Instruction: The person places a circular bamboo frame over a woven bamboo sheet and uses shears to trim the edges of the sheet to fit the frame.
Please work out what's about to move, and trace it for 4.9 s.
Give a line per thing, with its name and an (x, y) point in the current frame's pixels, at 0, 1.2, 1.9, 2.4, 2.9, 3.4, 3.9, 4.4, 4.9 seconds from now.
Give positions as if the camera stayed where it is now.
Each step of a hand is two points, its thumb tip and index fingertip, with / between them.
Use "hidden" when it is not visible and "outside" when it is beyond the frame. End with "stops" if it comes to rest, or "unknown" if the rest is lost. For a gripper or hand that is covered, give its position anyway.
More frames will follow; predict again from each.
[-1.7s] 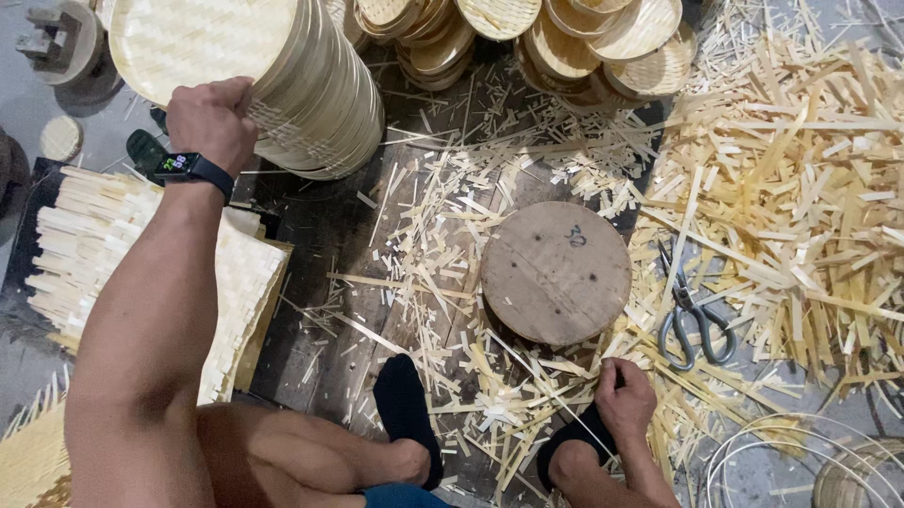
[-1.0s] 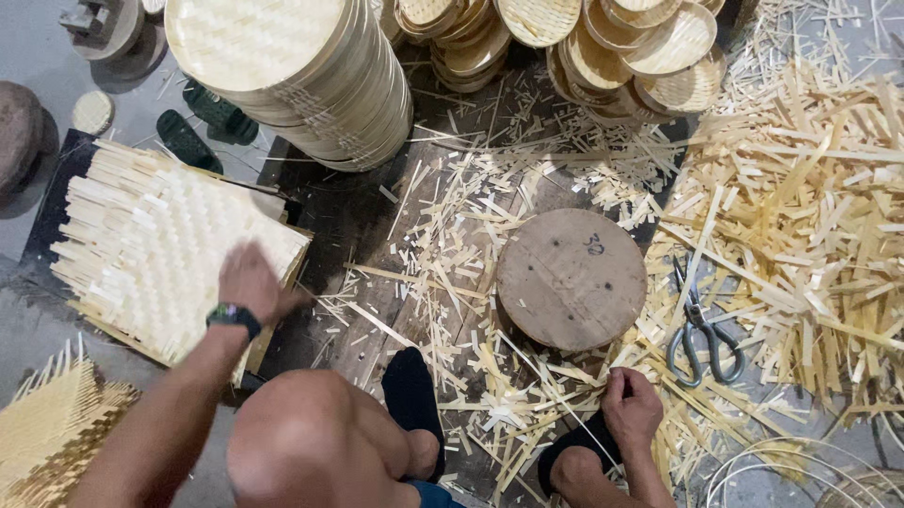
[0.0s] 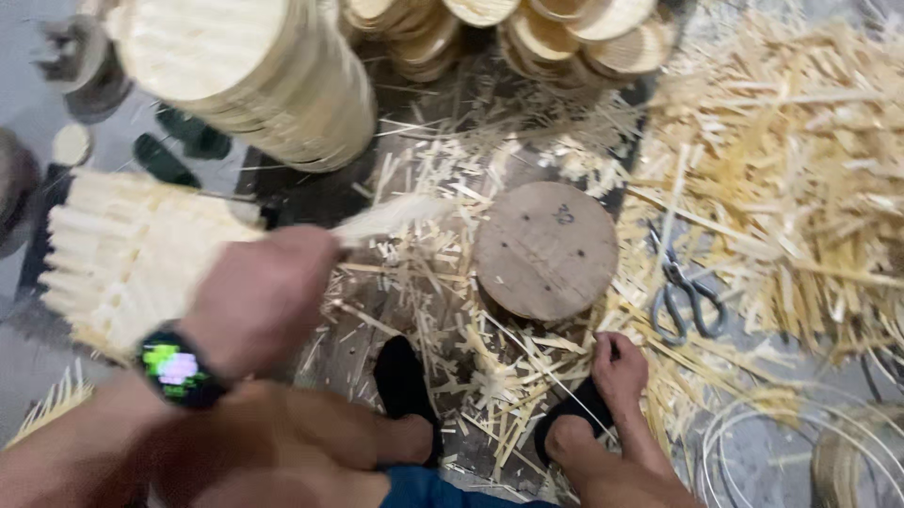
square woven bamboo sheet: (388, 222) (553, 260) (565, 253) (561, 266) stops
thin bamboo hoop: (802, 480) (802, 480) (802, 480) outside hidden (727, 365) (608, 354) (571, 277) (562, 250)
left hand: (312, 280)/(313, 268) (490, 263)/(470, 222) (529, 341)/(569, 298) (528, 348)/(573, 301) (691, 427)/(721, 382) (501, 244)/(517, 257) (498, 221)/(500, 243) (479, 238)/(480, 234) (485, 258)/(482, 255)
right hand: (602, 337)/(603, 337) (599, 297)/(611, 294) (710, 429)/(743, 429) outside outside/(884, 430) (845, 272)/(760, 280) (743, 287)/(692, 301) (648, 289)/(656, 275) (630, 283)/(634, 277)

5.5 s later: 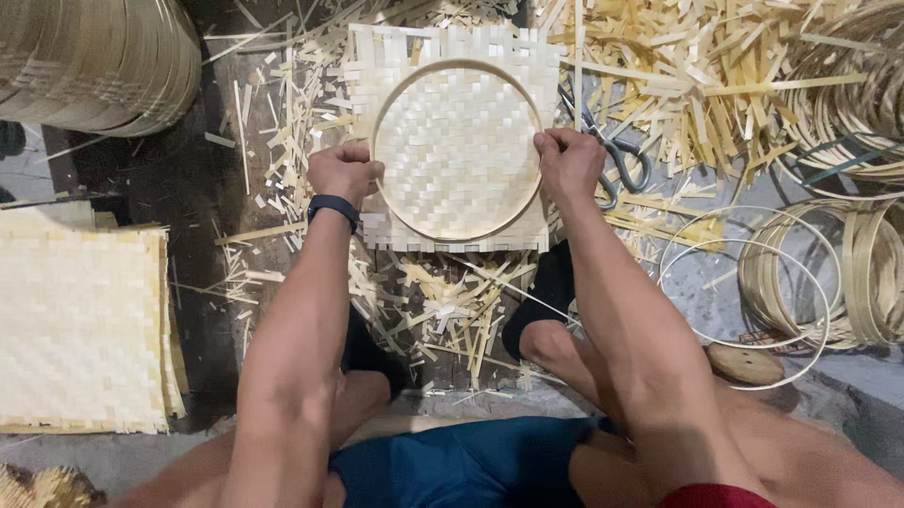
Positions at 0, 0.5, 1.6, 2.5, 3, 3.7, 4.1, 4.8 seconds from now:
square woven bamboo sheet: (455, 141) (455, 141) (464, 126) (457, 158) (450, 172) (466, 167) (451, 172) (457, 168)
thin bamboo hoop: (458, 151) (464, 157) (465, 142) (457, 160) (450, 173) (466, 168) (451, 174) (457, 169)
left hand: (379, 167)/(371, 158) (382, 170)/(373, 163) (444, 59)/(443, 59) (447, 68)/(428, 92) (399, 87)/(391, 117) (342, 168)/(338, 191) (362, 144)/(378, 173) (346, 115)/(362, 126)
right hand: (541, 135)/(548, 132) (546, 144)/(554, 142) (419, 231)/(424, 175) (511, 73)/(509, 102) (516, 85)/(510, 118) (678, 210)/(692, 218) (517, 185)/(530, 183) (552, 166)/(536, 159)

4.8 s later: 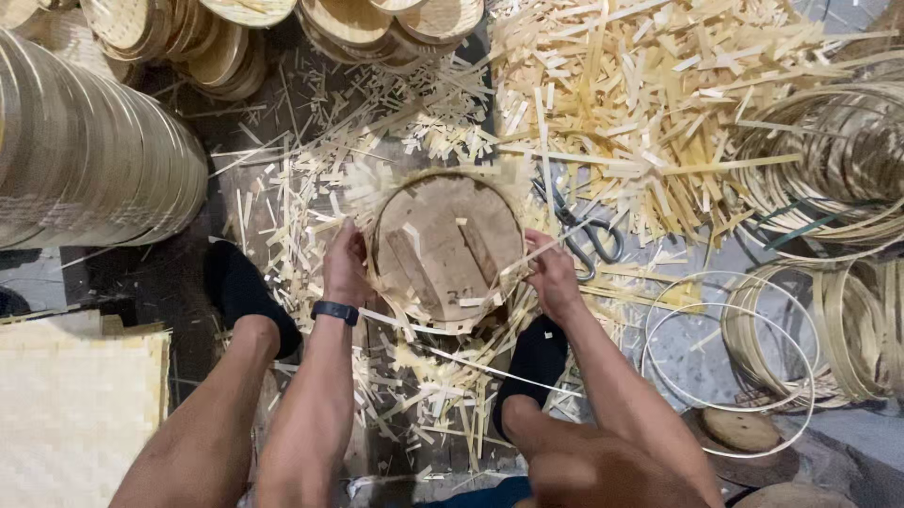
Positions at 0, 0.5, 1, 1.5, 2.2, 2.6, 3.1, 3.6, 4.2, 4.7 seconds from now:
square woven bamboo sheet: (449, 248) (445, 251) (455, 247) (447, 259) (440, 266) (437, 268) stops
thin bamboo hoop: (449, 250) (445, 254) (455, 250) (447, 262) (440, 268) stops
round wooden mold: (449, 251) (448, 254) (458, 251) (449, 262) (443, 268) (441, 271) stops
metal shears: (576, 229) (572, 223) (567, 229) (561, 281) (533, 249) (525, 235) (519, 244) (517, 242) (505, 233) (511, 231)
left hand: (346, 214)/(363, 217) (489, 261)/(405, 217) (494, 286)/(432, 212) (489, 285)/(433, 211) (490, 282)/(446, 214) (484, 281)/(454, 221) (474, 268)/(471, 252) (480, 259)/(411, 237) (487, 288)/(448, 239) (470, 317)/(460, 253)
right hand: (537, 242)/(524, 234) (563, 269)/(589, 246) (582, 269)/(595, 246) (552, 301)/(571, 280) (548, 261)/(560, 253) (543, 239)/(559, 239) (537, 258)/(550, 235) (530, 250)/(553, 232) (532, 238)/(544, 221) (536, 240)/(546, 232)

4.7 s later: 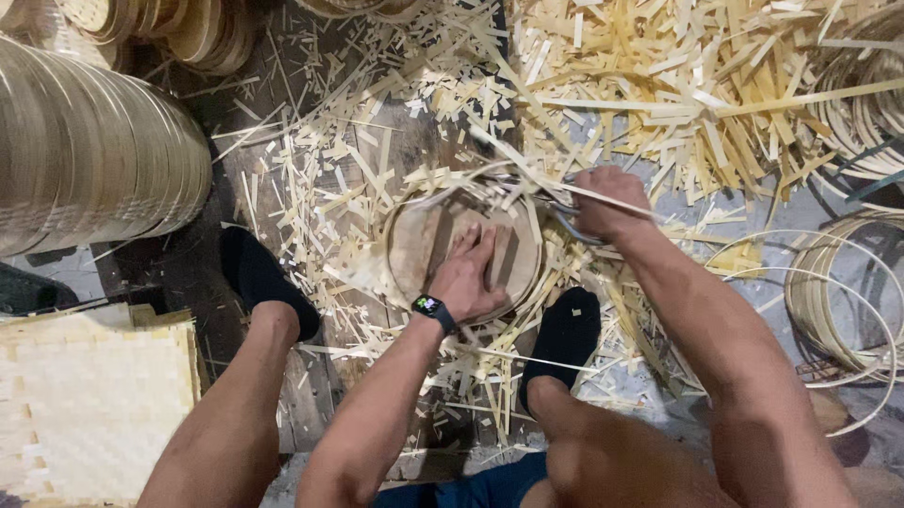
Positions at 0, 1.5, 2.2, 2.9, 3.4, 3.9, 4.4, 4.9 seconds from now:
square woven bamboo sheet: (463, 248) (464, 260) (460, 267) (465, 263) (465, 264) (465, 267) (469, 266) (478, 275)
thin bamboo hoop: (463, 248) (464, 260) (460, 267) (465, 263) (465, 264) (465, 267) (469, 266) (478, 275)
round wooden mold: (463, 251) (464, 261) (460, 268) (465, 263) (465, 265) (465, 267) (470, 266) (479, 276)
metal shears: (548, 198) (540, 211) (533, 208) (537, 204) (531, 203) (579, 194) (567, 176) (625, 193)
left hand: (503, 296)/(490, 227) (510, 258)/(499, 238) (524, 273)/(507, 261) (507, 273)/(475, 223) (500, 295)/(494, 239) (496, 308)/(506, 253) (496, 313)/(513, 269) (485, 200)/(475, 194)
right hand: (577, 207)/(588, 198) (582, 207)/(588, 200) (581, 214)/(583, 207) (582, 215)/(592, 197) (582, 223)/(594, 204) (593, 210)/(615, 201) (597, 212)/(615, 208) (542, 270)/(546, 264)

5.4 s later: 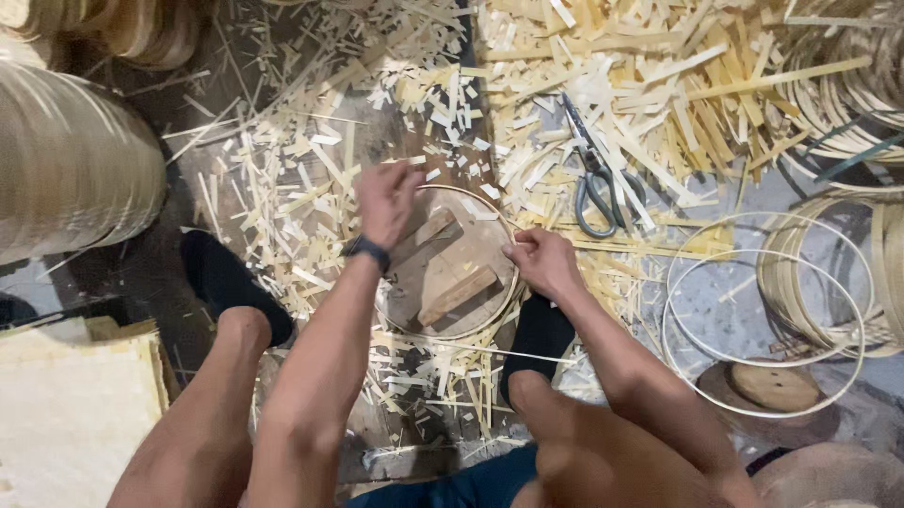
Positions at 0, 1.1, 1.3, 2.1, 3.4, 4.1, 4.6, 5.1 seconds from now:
square woven bamboo sheet: (444, 262) (427, 241) (431, 227) (438, 219) (410, 216) outside outside outside
thin bamboo hoop: (444, 262) (427, 241) (431, 227) (438, 219) (412, 216) outside outside outside
round wooden mold: (444, 262) (434, 235) (437, 221) (464, 223) (425, 230) stops
left hand: (416, 177)/(414, 180) (382, 268)/(388, 276) (407, 280)/(409, 288) (406, 260)/(403, 215) (507, 257)/(480, 205) outside outside outside
right hand: (507, 253)/(519, 245) (505, 260)/(504, 270) (496, 256)/(499, 262) (483, 220)/(463, 203) (530, 269)/(529, 267) (528, 255)/(531, 251) (532, 249)/(536, 247) (531, 247)/(535, 243)

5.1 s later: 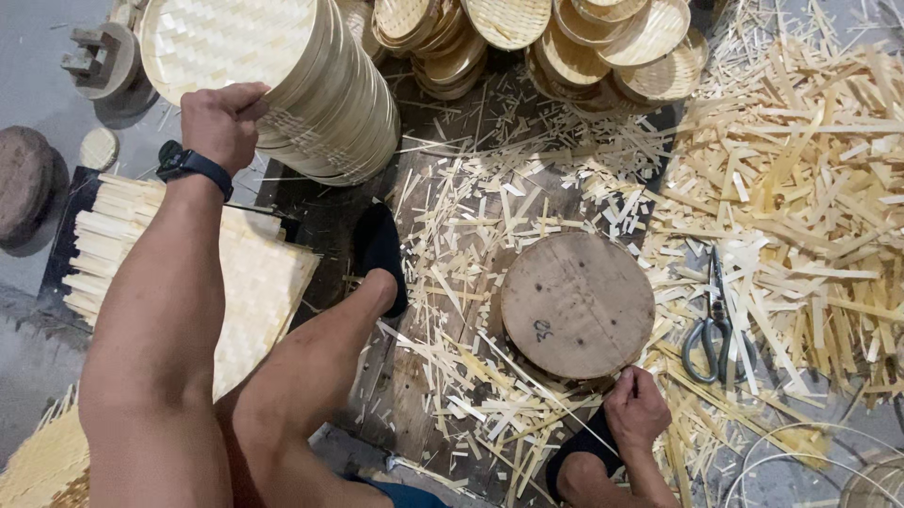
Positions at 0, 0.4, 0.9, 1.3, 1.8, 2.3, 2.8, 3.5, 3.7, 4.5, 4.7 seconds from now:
square woven bamboo sheet: (240, 303) (240, 303) (190, 269) (203, 267) (581, 299) (569, 294) (568, 289) (577, 280) (578, 279) (594, 291) (594, 291)
thin bamboo hoop: (819, 494) (819, 494) (819, 494) (819, 494) (819, 494) (819, 494) (819, 494) (819, 494) (819, 494) outside outside
left hand: (261, 105)/(266, 85) (272, 189)/(244, 148) (207, 289)/(211, 284) (233, 277)/(247, 267) (571, 388)/(599, 365) (497, 285)/(478, 282) (494, 288)/(484, 282) (528, 345)/(565, 321) (524, 359)/(560, 325) (543, 359)/(561, 322) (594, 340)/(595, 296)
right hand: (627, 370)/(630, 370) (630, 370)/(632, 370) (624, 365)/(626, 365) (617, 366)/(620, 367) (654, 344)/(641, 338) (619, 336)/(628, 338) (620, 340)/(627, 337) (620, 332)/(627, 328) (618, 335)/(625, 332) outside outside

